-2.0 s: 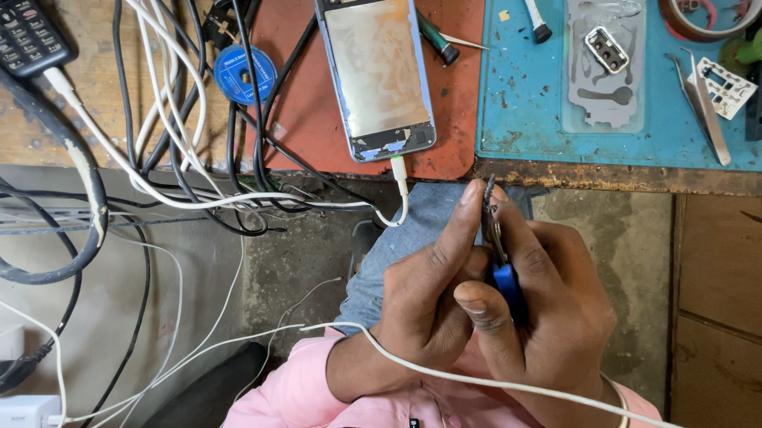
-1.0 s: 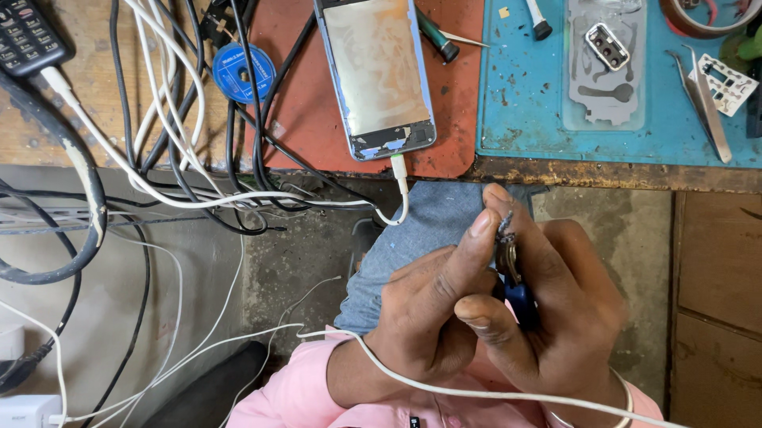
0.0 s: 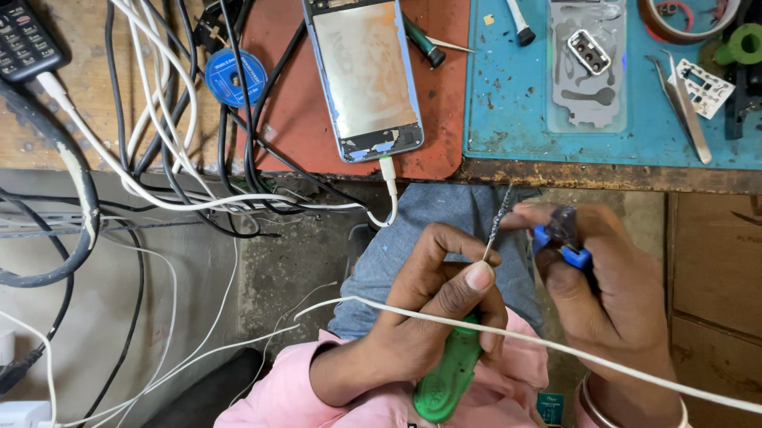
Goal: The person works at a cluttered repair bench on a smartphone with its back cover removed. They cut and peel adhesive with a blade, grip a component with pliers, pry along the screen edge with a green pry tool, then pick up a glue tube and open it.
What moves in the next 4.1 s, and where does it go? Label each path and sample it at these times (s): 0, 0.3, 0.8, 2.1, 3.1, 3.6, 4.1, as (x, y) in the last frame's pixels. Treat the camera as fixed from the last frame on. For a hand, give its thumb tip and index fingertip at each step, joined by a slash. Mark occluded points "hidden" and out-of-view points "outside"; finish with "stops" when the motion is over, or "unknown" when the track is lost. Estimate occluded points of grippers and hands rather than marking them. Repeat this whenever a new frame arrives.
blue-handled cutting pliers: (562, 238) (551, 236) (540, 253) (528, 325) (519, 411) (592, 333) (649, 274)
green rotary glue remover tool: (452, 363) (441, 357) (436, 357) (466, 329) (334, 341) (354, 334) (342, 314)
left hand: (479, 273)/(487, 263) (486, 268)/(490, 262) (488, 266)/(492, 261) (489, 346)/(503, 329) (470, 414)/(484, 396) (377, 351)/(370, 367) (373, 307)/(383, 316)
right hand: (552, 253)/(539, 214) (548, 260)/(524, 219) (542, 274)/(512, 220) (506, 354)/(517, 296) outside/(528, 392) (565, 422)/(584, 392) (625, 302)/(621, 274)

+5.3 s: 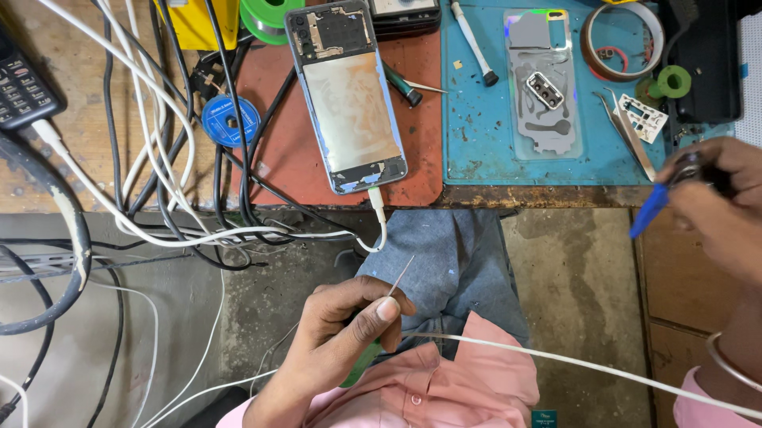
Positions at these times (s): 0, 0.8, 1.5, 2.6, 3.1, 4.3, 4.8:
blue-handled cutting pliers: (676, 184) (687, 146) (702, 90) (702, 90) (702, 90) hidden hidden
green rotary glue remover tool: (363, 351) (367, 338) (525, 156) (490, 263) (485, 267) (481, 268) (471, 269)
opened smartphone: (348, 97) (348, 97) (347, 96) (307, 98) stops
left hand: (389, 304)/(407, 313) (329, 265)/(354, 303) (373, 127)/(283, 75) (224, 113)/(329, 66) (225, 119)/(322, 69) (227, 112)/(326, 66) (212, 124)/(314, 68)

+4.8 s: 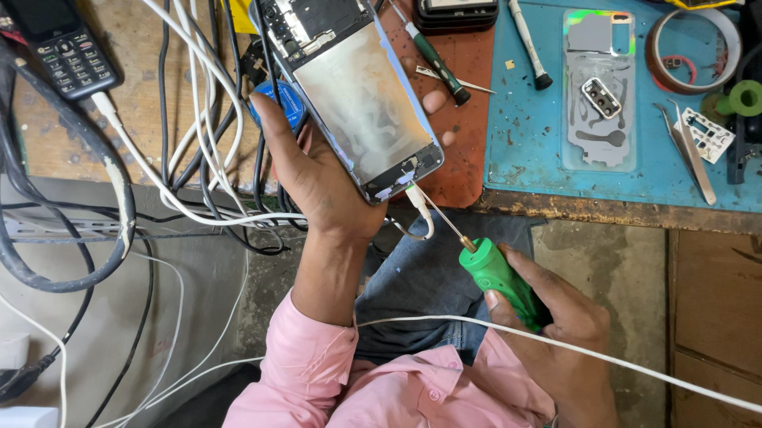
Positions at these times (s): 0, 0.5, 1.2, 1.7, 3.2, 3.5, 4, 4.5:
green rotary glue remover tool: (497, 276) (524, 271) (540, 256) (538, 256) (477, 285) stops
opened smartphone: (350, 89) (409, 75) (455, 88) (454, 90) (371, 84) stops
left hand: (255, 107)/(358, 59) (345, 71)/(430, 44) (305, 67)/(473, 70) (301, 73)/(471, 71) (250, 128)/(375, 51) (244, 130)/(364, 49) stops
right hand: (487, 300)/(507, 252) (512, 286)/(531, 241) (524, 276)/(547, 222) (524, 278)/(543, 220) (465, 294)/(480, 256) (463, 296)/(476, 256) (468, 291)/(484, 253) (464, 293)/(478, 255)

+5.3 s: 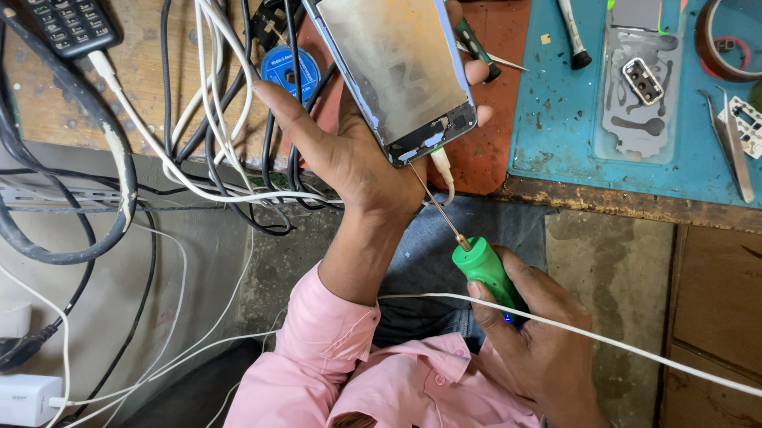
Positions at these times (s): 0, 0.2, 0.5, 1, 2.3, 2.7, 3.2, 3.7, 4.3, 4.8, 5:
green rotary glue remover tool: (486, 273) (485, 274) (484, 274) (487, 271) (491, 270) (488, 271) (482, 271) (479, 270) (480, 267) stops
opened smartphone: (391, 57) (390, 57) (391, 57) (386, 54) (383, 54) (386, 54) (379, 45) (383, 43) (389, 43) (384, 42) (381, 40)
left hand: (254, 91)/(383, 16) (256, 93)/(388, 19) (257, 93)/(390, 21) (252, 98)/(371, 13) (251, 99)/(379, 12) (252, 99)/(370, 8) (262, 96)/(384, 19) (267, 92)/(393, 21) (266, 86)/(402, 19) (259, 103)/(391, 20) (256, 99)/(392, 22)

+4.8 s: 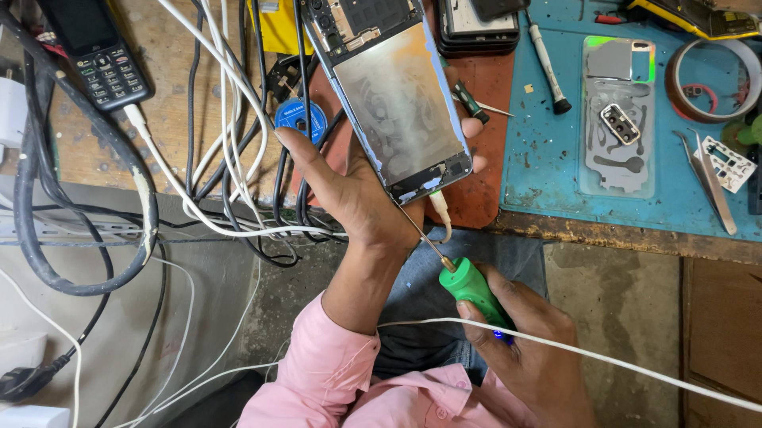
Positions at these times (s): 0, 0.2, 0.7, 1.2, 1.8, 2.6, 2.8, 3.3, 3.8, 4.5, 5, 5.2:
green rotary glue remover tool: (473, 292) (475, 294) (474, 293) (478, 294) (474, 292) (465, 284) (464, 281) (461, 277) (456, 273) (482, 296) (481, 303) (473, 304)
opened smartphone: (385, 90) (382, 89) (378, 90) (379, 90) (376, 88) (380, 89) (381, 88) (381, 88) (378, 89) (388, 103) (373, 120) (374, 119)
left hand: (272, 145)/(391, 71) (270, 142)/(392, 73) (271, 142)/(379, 65) (267, 141)/(385, 64) (271, 138)/(367, 61) (269, 140)/(394, 64) (269, 139)/(390, 67) (270, 142)/(385, 63) (272, 145)/(388, 66) (330, 127)/(400, 75) (273, 158)/(374, 73) (272, 158)/(376, 78)
right hand: (461, 310)/(478, 268) (463, 309)/(477, 267) (464, 311)/(482, 268) (467, 310)/(484, 270) (462, 308)/(478, 266) (454, 296)/(467, 258) (453, 294)/(464, 256) (448, 290)/(461, 250) (445, 287)/(460, 247) (477, 309)/(484, 274) (470, 313)/(482, 276) (462, 315)/(476, 276)

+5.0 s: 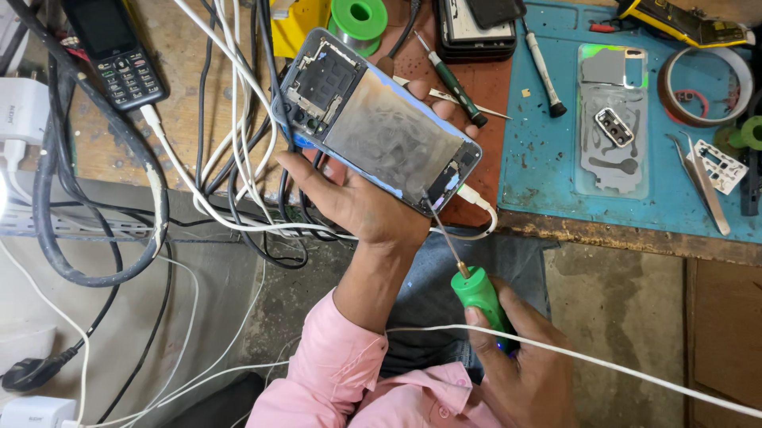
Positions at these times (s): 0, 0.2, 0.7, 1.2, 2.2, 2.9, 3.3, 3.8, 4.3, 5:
green rotary glue remover tool: (481, 303) (472, 304) (473, 302) (470, 301) (486, 308) (491, 302) (502, 317) (503, 315) (498, 305) (511, 306)
opened smartphone: (376, 122) (378, 121) (382, 118) (385, 119) (383, 123) (389, 127) stops
left hand: (280, 158)/(378, 78) (279, 158)/(380, 82) (276, 151)/(401, 80) (276, 150)/(407, 88) (278, 162)/(392, 97) (278, 159)/(414, 91) (273, 158)/(407, 78) (274, 157)/(405, 70) (274, 153)/(412, 74) (284, 153)/(409, 84)
right hand: (469, 312)/(482, 277) (462, 315)/(476, 276) (463, 316)/(477, 276) (462, 315)/(476, 276) (473, 324)/(486, 282) (479, 319)/(493, 280) (490, 337)/(501, 292) (492, 334)/(503, 292) (486, 322)/(499, 281) (503, 324)/(516, 286)

